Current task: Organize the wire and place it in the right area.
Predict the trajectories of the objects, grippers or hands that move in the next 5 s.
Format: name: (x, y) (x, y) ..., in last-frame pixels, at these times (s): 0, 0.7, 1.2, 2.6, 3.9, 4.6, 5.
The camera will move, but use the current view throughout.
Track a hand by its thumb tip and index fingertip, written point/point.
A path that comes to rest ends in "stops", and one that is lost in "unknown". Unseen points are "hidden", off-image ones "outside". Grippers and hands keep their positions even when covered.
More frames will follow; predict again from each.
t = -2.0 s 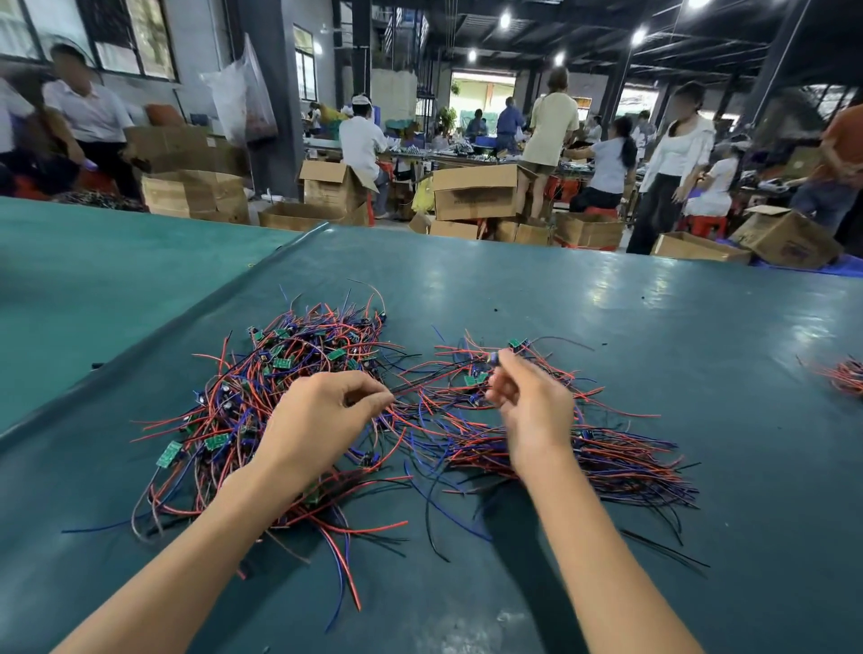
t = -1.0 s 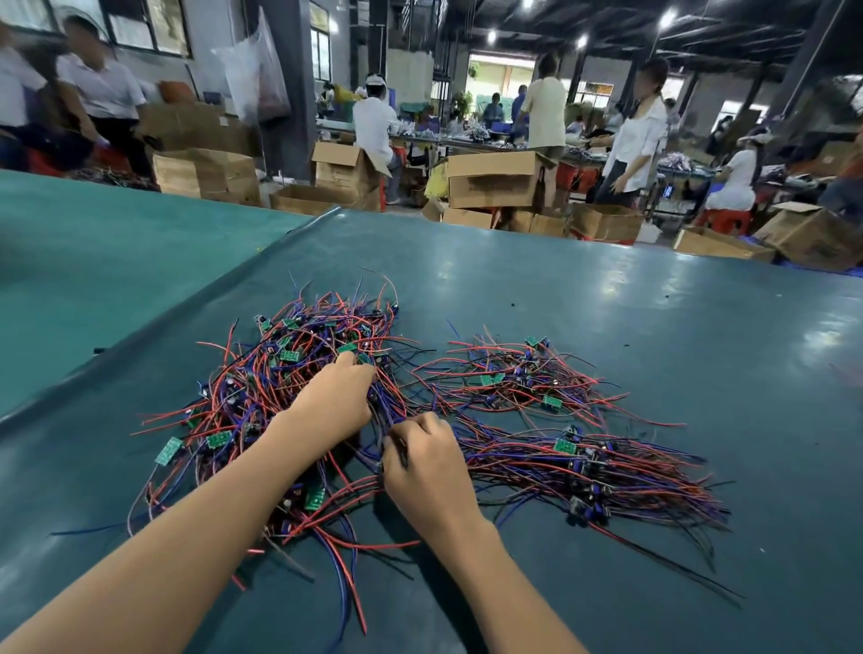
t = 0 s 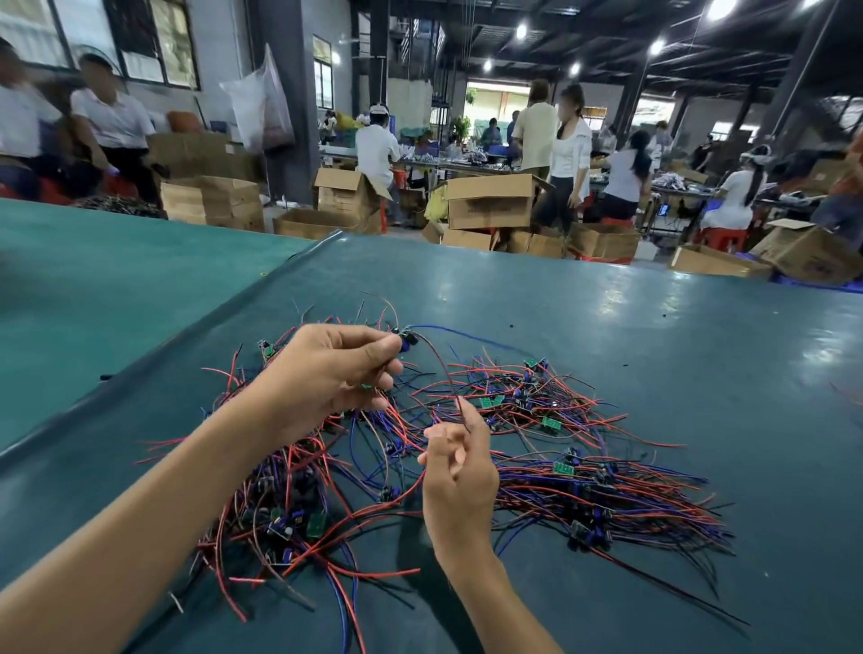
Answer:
wired green circuit board: (406, 340) (433, 419) (438, 436) (448, 464) (413, 424) (398, 387) (376, 374)
left hand: (396, 345)/(404, 356) (435, 424)/(427, 447) (444, 446)/(443, 476) (450, 470)/(453, 493) (422, 427)/(440, 429) (410, 380)/(422, 398) (379, 369)/(396, 376)
right hand: (437, 428)/(453, 398) (442, 413)/(437, 404) (442, 416)/(433, 433) (460, 407)/(457, 422) (410, 451)/(398, 469) (423, 487)/(409, 528) (443, 485)/(430, 526)

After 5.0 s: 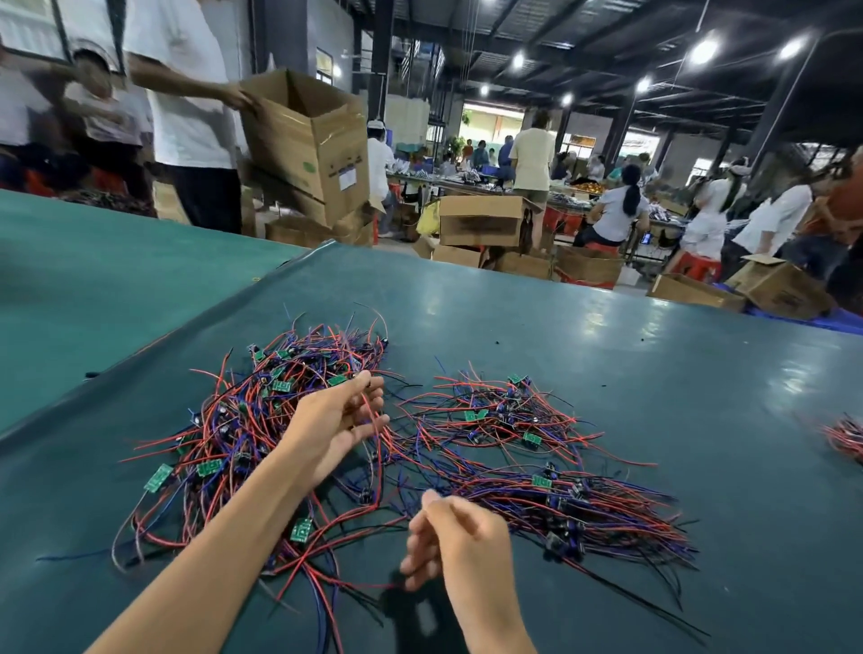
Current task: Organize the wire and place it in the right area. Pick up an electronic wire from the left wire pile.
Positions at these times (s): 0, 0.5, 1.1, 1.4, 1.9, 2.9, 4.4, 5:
wired green circuit board: (365, 383) (399, 403) (409, 427) (419, 442) (455, 452) hidden hidden hidden
wired green circuit board: hidden hidden hidden hidden hidden hidden (372, 389) (421, 386)
left hand: (368, 378)/(385, 386) (394, 411)/(425, 408) (420, 446)/(409, 449) (424, 456)/(411, 457) (438, 470)/(441, 471) (373, 392)/(377, 392) (379, 386)/(363, 387) (424, 374)/(429, 379)
right hand: (426, 492)/(411, 532) (455, 469)/(460, 503) (469, 460)/(462, 493) (461, 459)/(448, 463) (461, 452)/(455, 473) (550, 482)/(549, 515) (481, 504)/(500, 535) (484, 502)/(497, 531)

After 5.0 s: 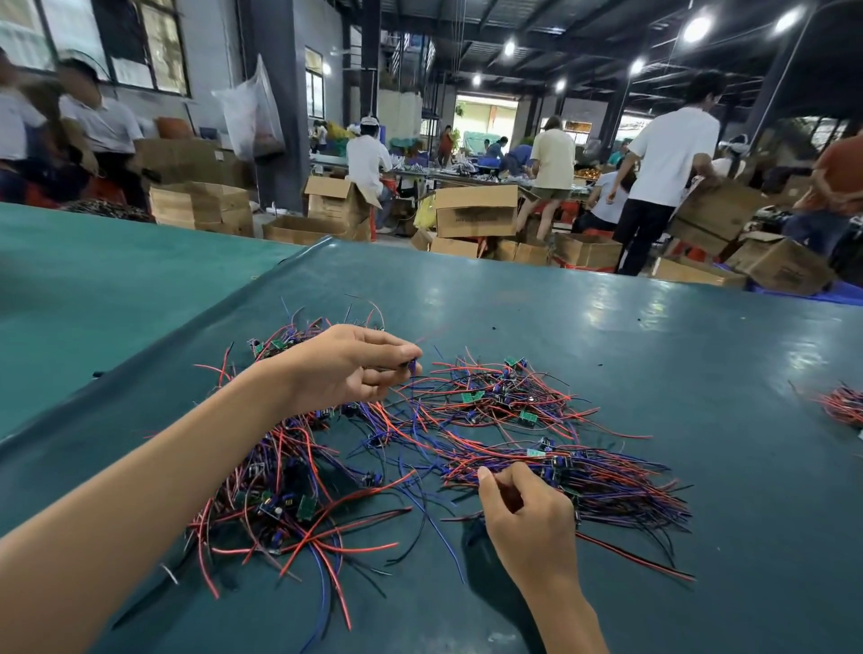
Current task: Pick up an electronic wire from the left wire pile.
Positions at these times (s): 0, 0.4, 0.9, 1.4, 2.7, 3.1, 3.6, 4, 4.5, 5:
wired green circuit board: (411, 363) (473, 357) (488, 410) stops
wired green circuit board: hidden hidden hidden hidden (460, 380) (457, 442) (439, 451) (435, 440) (418, 431) (424, 440)
left hand: (415, 353)/(421, 358) (468, 363)/(471, 366) (311, 386)/(305, 371) (343, 385)/(332, 374) (456, 392)/(467, 397) (462, 451)/(467, 467) (441, 449)/(452, 464) (434, 444)/(445, 460) (425, 431)/(436, 444) (428, 440)/(442, 464)
right hand: (480, 475)/(493, 501) (478, 478)/(498, 504) (475, 479)/(494, 506) (479, 477)/(494, 504) (488, 460)/(477, 471) (462, 435)/(454, 453) (478, 383)/(472, 395) (481, 348)/(477, 358) (409, 461)/(395, 467) (420, 471)/(404, 487)

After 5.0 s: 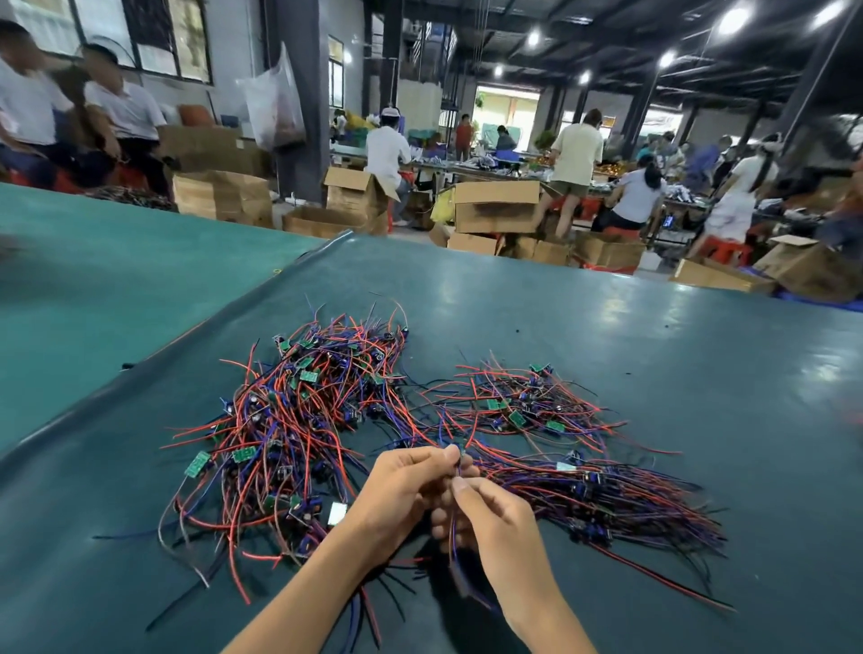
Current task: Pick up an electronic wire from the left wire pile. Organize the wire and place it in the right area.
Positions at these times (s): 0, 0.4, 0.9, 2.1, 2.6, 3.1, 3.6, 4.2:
wired green circuit board: (456, 452) (440, 441) (430, 432) (475, 436) (475, 461) (601, 433) (618, 482) hidden
left hand: (460, 451)/(473, 476) (434, 433)/(448, 456) (427, 423)/(441, 448) (463, 452)/(485, 472) (475, 472)/(466, 483) (454, 441)/(459, 458) (458, 447)/(464, 464) (350, 420)/(350, 414)
right hand: (452, 483)/(436, 500) (443, 516)/(430, 555) (447, 534)/(436, 570) (467, 439)/(480, 450) (471, 437)/(469, 442) (602, 435)/(605, 440) (607, 484)/(629, 483) (555, 513)/(549, 506)

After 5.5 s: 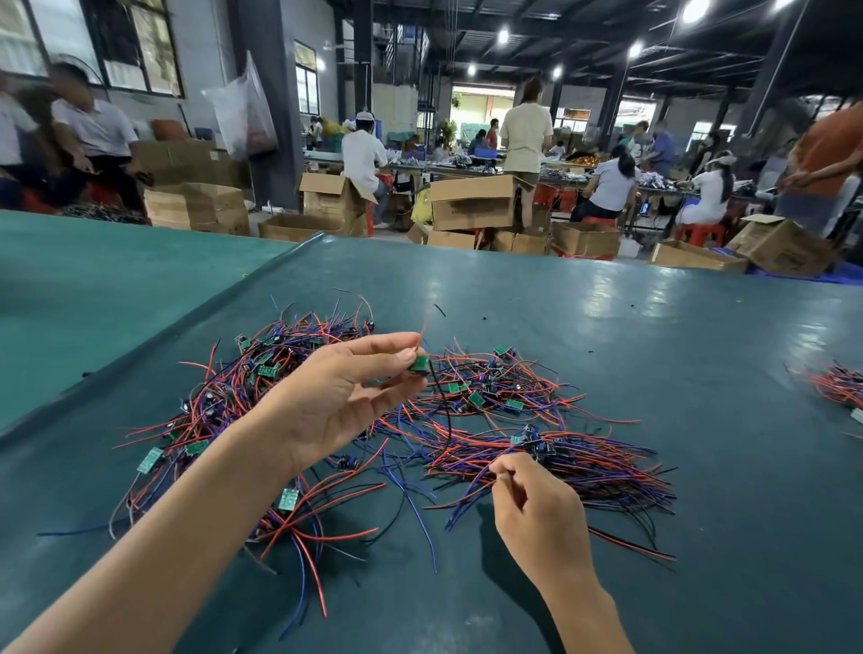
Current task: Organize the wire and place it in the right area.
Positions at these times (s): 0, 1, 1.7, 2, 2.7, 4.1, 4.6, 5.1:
wired green circuit board: hidden hidden hidden (361, 371) (397, 347) (449, 461) (449, 461) (445, 455)
left hand: (411, 360)/(426, 343) (311, 383)/(314, 377) (360, 383)/(351, 382) (361, 375)/(347, 377) (392, 348)/(412, 345) (446, 471)/(453, 486) (439, 454)/(449, 470) (437, 457)/(447, 468)
right hand: (501, 484)/(493, 474) (498, 480)/(490, 475) (501, 482)/(492, 479) (501, 482)/(492, 477) (502, 483)/(491, 475) (451, 451)/(450, 459) (460, 426)/(454, 438) (446, 435)/(447, 457)

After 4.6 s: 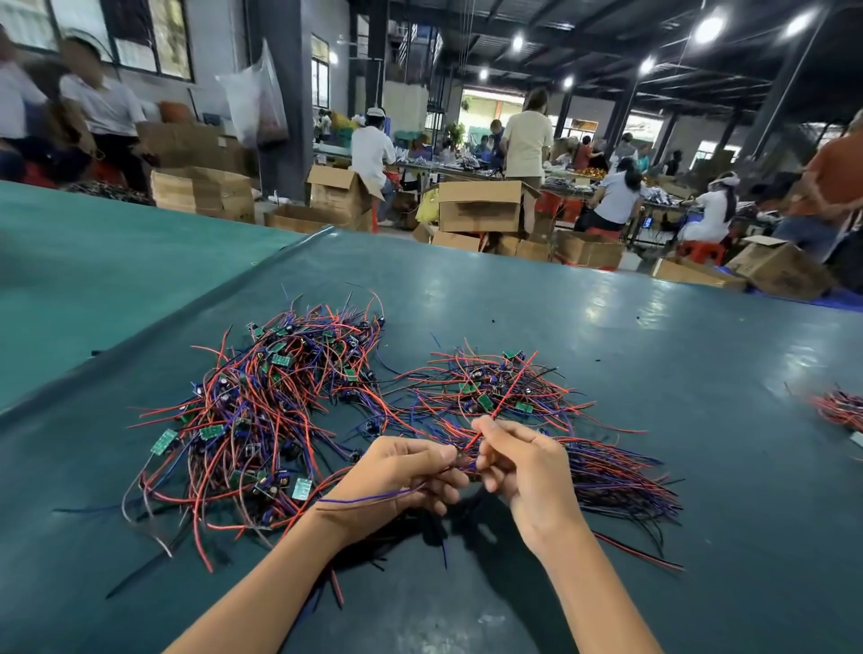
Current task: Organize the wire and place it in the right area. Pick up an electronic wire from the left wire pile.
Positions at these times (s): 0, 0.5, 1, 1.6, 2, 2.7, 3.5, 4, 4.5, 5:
wired green circuit board: (465, 458) (461, 453) (461, 462) (421, 409) (427, 421) (430, 424) (404, 379) (377, 381) (378, 392) (404, 389)
left hand: (457, 451)/(466, 468) (454, 454)/(462, 466) (462, 461)/(465, 476) (423, 411)/(432, 412) (428, 414)/(433, 423) (430, 416)/(433, 433) (408, 368)/(411, 380) (377, 385)/(404, 380) (381, 393)/(413, 384) (408, 386)/(411, 397)
right hand: (477, 425)/(470, 436) (461, 433)/(463, 454) (492, 374)/(489, 379) (513, 347)/(496, 372) (417, 432)/(410, 448) (424, 439)/(419, 464) (459, 465)/(455, 500) (447, 488)/(478, 534) (456, 498)/(482, 537) (461, 490)/(483, 533)

